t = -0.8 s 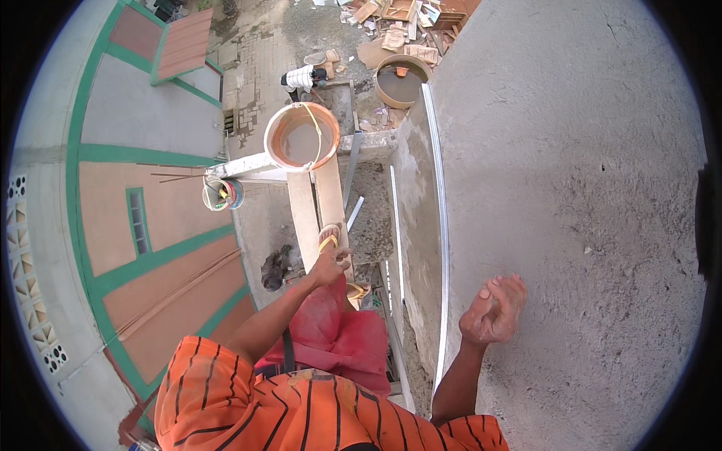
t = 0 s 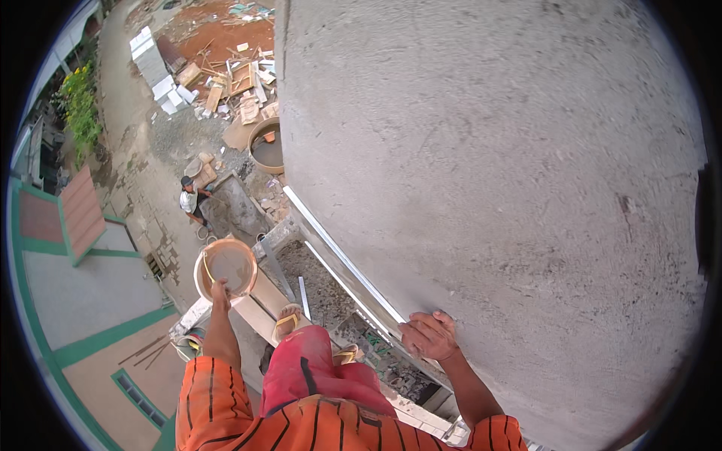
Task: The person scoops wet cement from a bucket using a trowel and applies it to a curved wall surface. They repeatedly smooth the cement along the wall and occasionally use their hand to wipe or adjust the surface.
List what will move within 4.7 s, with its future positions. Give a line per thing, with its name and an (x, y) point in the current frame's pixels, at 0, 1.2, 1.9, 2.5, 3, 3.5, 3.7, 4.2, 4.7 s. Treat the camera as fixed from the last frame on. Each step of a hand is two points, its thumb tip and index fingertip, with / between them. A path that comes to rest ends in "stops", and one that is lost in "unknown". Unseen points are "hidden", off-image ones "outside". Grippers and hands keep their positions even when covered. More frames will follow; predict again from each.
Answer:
orange plastic bucket with rope handle: (226, 271) (419, 403) outside outside outside outside outside outside outside
left hand: (227, 277)/(228, 277) (371, 382)/(372, 375) (423, 404)/(428, 398) (375, 321)/(372, 322) (429, 370)/(430, 365) (443, 383)/(443, 378) (459, 391)/(460, 386) (553, 408)/(555, 413) (559, 381)/(557, 388)
right hand: (408, 330)/(406, 330) (382, 371)/(373, 367) outside outside outside outside outside outside outside

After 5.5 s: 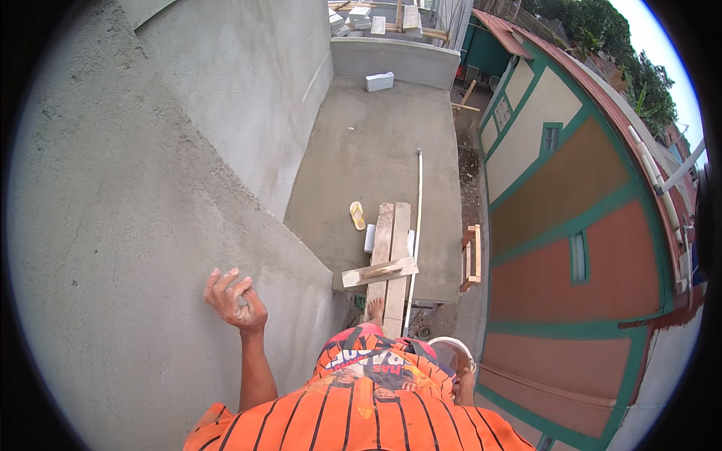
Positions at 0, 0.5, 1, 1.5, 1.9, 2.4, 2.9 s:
orange plastic bucket with rope handle: (451, 357) (450, 337) (449, 316) (426, 269) (401, 249) (395, 254) (392, 244)
left hand: (242, 287)/(249, 285) (254, 310)/(262, 314) (252, 303)/(261, 304) (333, 319)/(332, 313) (381, 349)/(377, 339) (381, 355)/(378, 344) (374, 342)/(373, 334)

